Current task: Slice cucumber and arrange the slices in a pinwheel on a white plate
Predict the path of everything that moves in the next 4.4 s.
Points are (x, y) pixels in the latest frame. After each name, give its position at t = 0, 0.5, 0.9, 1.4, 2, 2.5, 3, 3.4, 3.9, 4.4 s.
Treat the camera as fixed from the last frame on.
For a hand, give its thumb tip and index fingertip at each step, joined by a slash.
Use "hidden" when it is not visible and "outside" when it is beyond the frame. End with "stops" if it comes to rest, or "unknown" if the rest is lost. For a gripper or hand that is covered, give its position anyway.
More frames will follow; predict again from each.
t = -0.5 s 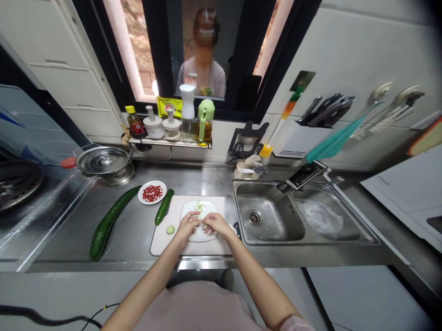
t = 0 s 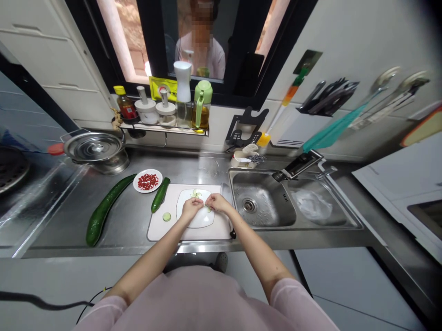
left hand: (204, 204)/(202, 202) (205, 206)/(205, 205) (205, 206)/(206, 205) (205, 206)/(206, 206) (205, 205)/(205, 205) (206, 204)/(206, 204) (206, 204)/(206, 205) (206, 205)/(206, 205) (181, 200)/(180, 199) (158, 212)/(158, 210)
right hand: (205, 203)/(207, 204) (210, 203)/(210, 203) (212, 203)/(210, 203) (211, 203)/(210, 202) (215, 199)/(215, 199) (214, 203)/(216, 204) (215, 204)/(216, 204) (215, 204)/(215, 204) (227, 198)/(226, 202) (215, 209)/(214, 211)

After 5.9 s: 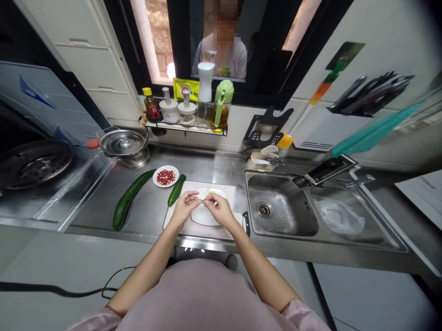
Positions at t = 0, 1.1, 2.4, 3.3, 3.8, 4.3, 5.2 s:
thin cucumber slice: (202, 200) (206, 202) (206, 214) stops
left hand: (201, 198)/(198, 195) (208, 202)/(205, 194) (205, 216)/(208, 211) (204, 215)/(207, 213) (204, 214)/(207, 213) (183, 200)/(182, 198) (182, 212)/(179, 212)
right hand: (206, 201)/(205, 202) (209, 204)/(208, 207) (210, 218)/(210, 218) (209, 220)/(208, 219) (209, 220)/(208, 220) (216, 213)/(214, 212) (217, 213)/(216, 214)

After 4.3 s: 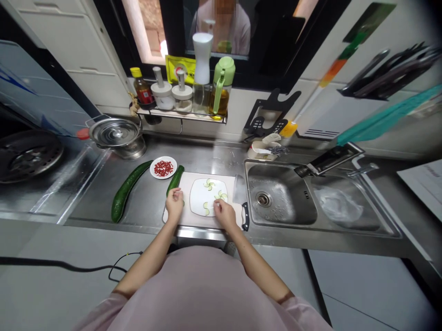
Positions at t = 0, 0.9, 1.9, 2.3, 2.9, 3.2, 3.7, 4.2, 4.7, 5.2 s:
thin cucumber slice: hidden (180, 202) (194, 195) (206, 187) (208, 183) (208, 183) (207, 193) (207, 206) stops
left hand: (182, 192)/(181, 190) (181, 204)/(179, 203) (194, 194)/(190, 191) (204, 184)/(202, 184) (209, 184)/(205, 177) (209, 184)/(206, 176) (206, 195)/(206, 190) (203, 207)/(204, 206) stops
right hand: (216, 204)/(214, 203) (217, 205)/(215, 206) (209, 197)/(207, 195) (209, 187)/(207, 188) (211, 187)/(210, 189) (211, 186)/(211, 190) (208, 194)/(211, 195) (207, 205)/(208, 205) stops

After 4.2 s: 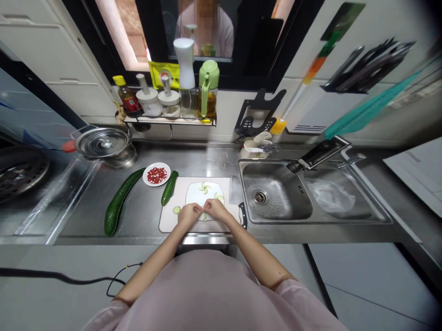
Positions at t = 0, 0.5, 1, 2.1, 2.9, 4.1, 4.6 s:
left hand: (199, 211)/(200, 210) (199, 212)/(201, 212) (198, 211)/(201, 212) (199, 211)/(200, 210) (200, 211)/(202, 212) (184, 201)/(184, 197) (175, 209)/(173, 205)
right hand: (204, 209)/(205, 209) (206, 210)/(206, 209) (207, 210)/(206, 209) (211, 208)/(212, 208) (210, 211)/(211, 211) (238, 189)/(237, 187) (233, 198)/(232, 197)

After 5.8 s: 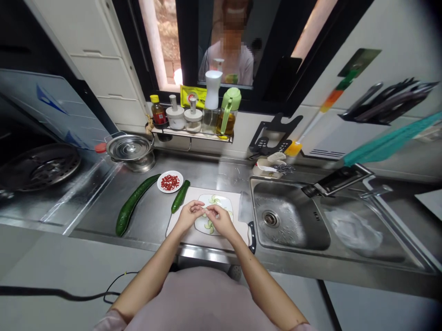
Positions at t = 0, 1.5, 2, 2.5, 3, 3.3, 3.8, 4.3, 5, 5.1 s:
left hand: (206, 210)/(203, 205) (204, 202)/(202, 195) (198, 207)/(201, 202) (199, 208)/(201, 205) (198, 208)/(201, 205) (199, 208)/(201, 205) (199, 208)/(201, 205) (199, 208)/(201, 205) (181, 204)/(180, 199) (181, 205)/(180, 200)
right hand: (208, 211)/(207, 210) (206, 203)/(208, 211) (203, 209)/(204, 214) (204, 209)/(205, 210) (203, 211)/(204, 212) (202, 213)/(202, 212) (203, 213)/(202, 212) (203, 213)/(203, 212) (234, 202)/(232, 205) (237, 203)/(235, 206)

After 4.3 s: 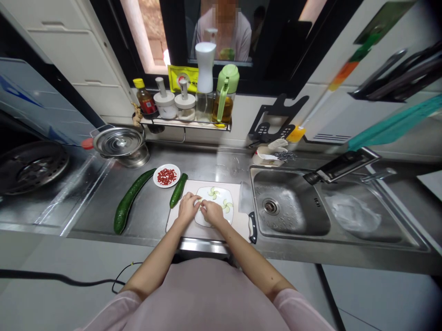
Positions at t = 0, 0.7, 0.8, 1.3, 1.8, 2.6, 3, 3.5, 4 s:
thin cucumber slice: hidden (185, 214) (185, 214) (185, 214) (184, 214) (202, 206) (203, 202) (204, 200) (203, 205)
left hand: (198, 202)/(200, 199) (179, 199)/(178, 195) (179, 200)/(178, 195) (177, 211)/(178, 208) (184, 216)/(182, 213) (203, 206)/(199, 198) (201, 200)/(202, 198) (203, 202)/(201, 191) (203, 202)/(200, 193)
right hand: (203, 207)/(202, 206) (234, 195)/(232, 198) (237, 196)/(235, 198) (241, 205)/(240, 207) (238, 207)/(236, 209) (205, 205)/(204, 203) stops

